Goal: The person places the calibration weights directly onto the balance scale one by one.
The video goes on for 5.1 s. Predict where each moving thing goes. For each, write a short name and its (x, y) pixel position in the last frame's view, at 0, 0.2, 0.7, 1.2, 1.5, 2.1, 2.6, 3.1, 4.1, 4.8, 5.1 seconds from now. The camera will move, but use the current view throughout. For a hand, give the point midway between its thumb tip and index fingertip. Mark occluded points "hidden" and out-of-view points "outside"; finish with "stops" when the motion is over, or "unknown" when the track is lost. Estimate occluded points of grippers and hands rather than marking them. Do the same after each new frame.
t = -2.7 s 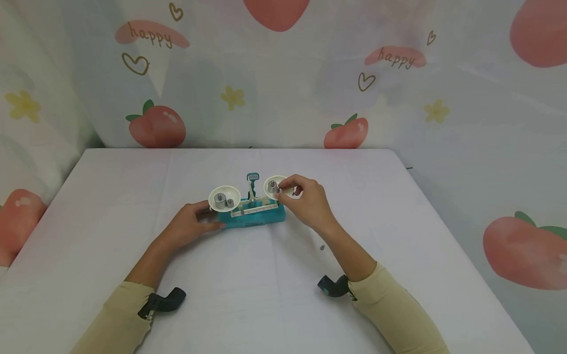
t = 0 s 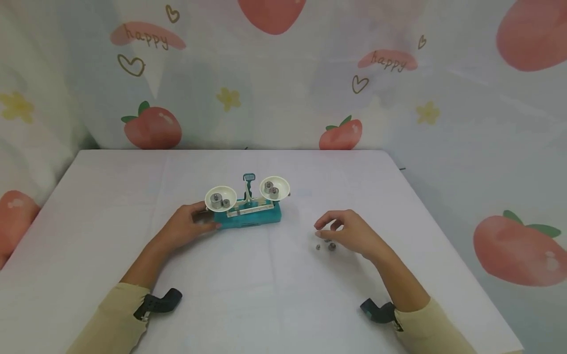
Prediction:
silver calibration weight: (331, 247) (331, 247) (331, 247) (332, 247) (332, 247) (333, 235) (328, 215) (318, 206) (290, 190) (280, 182) (278, 181)
right hand: (326, 232) (333, 239) (342, 247) (342, 247) (342, 247) (345, 236) (337, 219) (326, 207) (299, 192) (289, 184) (286, 181)

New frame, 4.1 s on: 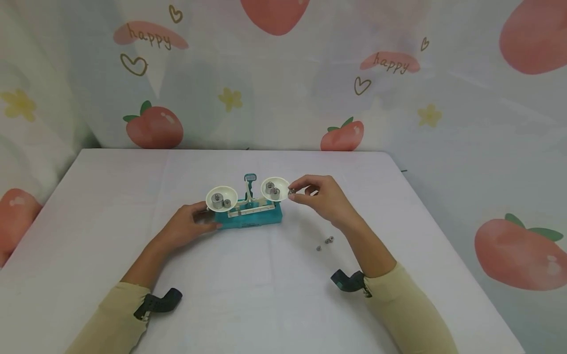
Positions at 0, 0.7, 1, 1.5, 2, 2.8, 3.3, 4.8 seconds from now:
silver calibration weight: (291, 191) (281, 183) (279, 181) (276, 181) (275, 184) stops
right hand: (300, 193) (290, 184) (287, 182) (286, 181) (285, 182) (289, 182) (290, 184) (315, 207)

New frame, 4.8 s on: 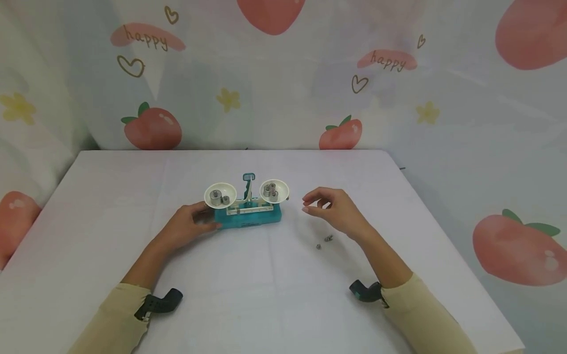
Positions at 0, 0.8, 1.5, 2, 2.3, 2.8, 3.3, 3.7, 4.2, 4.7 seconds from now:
small silver calibration weight: (330, 237) (330, 237) (330, 237) (332, 237) (331, 237) (331, 236) (330, 229) (323, 214) (307, 202) (298, 194)
right hand: (314, 206) (335, 225) (339, 239) (341, 239) (340, 239) (341, 238) (341, 230) (332, 218) (317, 204) (307, 195)

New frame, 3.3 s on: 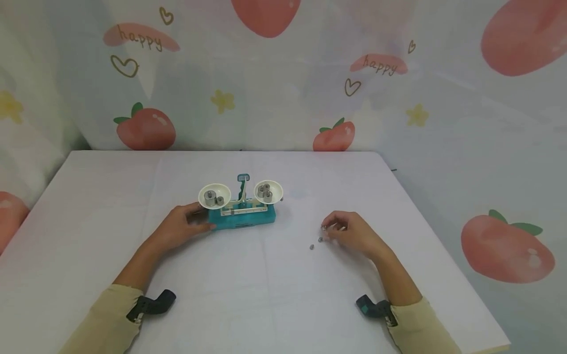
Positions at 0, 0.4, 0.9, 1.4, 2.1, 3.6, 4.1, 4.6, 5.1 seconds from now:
small silver calibration weight: (323, 229) (316, 214) (301, 203) (292, 194) (280, 186) (272, 188) stops
right hand: (334, 230) (325, 218) (310, 204) (301, 195) (289, 188) (282, 187) (288, 190) (292, 194) (296, 196)

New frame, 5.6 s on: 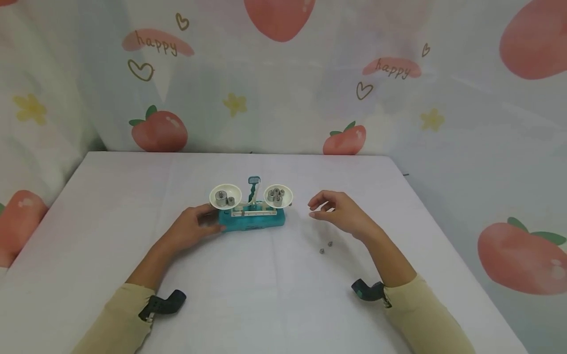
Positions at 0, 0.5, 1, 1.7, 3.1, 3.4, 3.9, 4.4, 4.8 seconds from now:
right hand: (320, 210) (330, 221) (337, 233) (341, 243) (341, 247) (341, 247) (341, 247) stops

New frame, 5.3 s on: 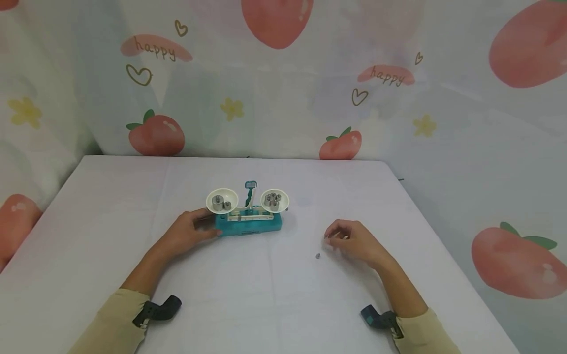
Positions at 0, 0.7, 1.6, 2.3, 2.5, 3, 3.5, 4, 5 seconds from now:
tiny silver calibration weight: (327, 239) (324, 235) (313, 215) (301, 208) (297, 207) (289, 203) (283, 199) stops
right hand: (336, 241) (333, 237) (322, 216) (309, 210) (306, 208) (298, 203) (292, 200) stops

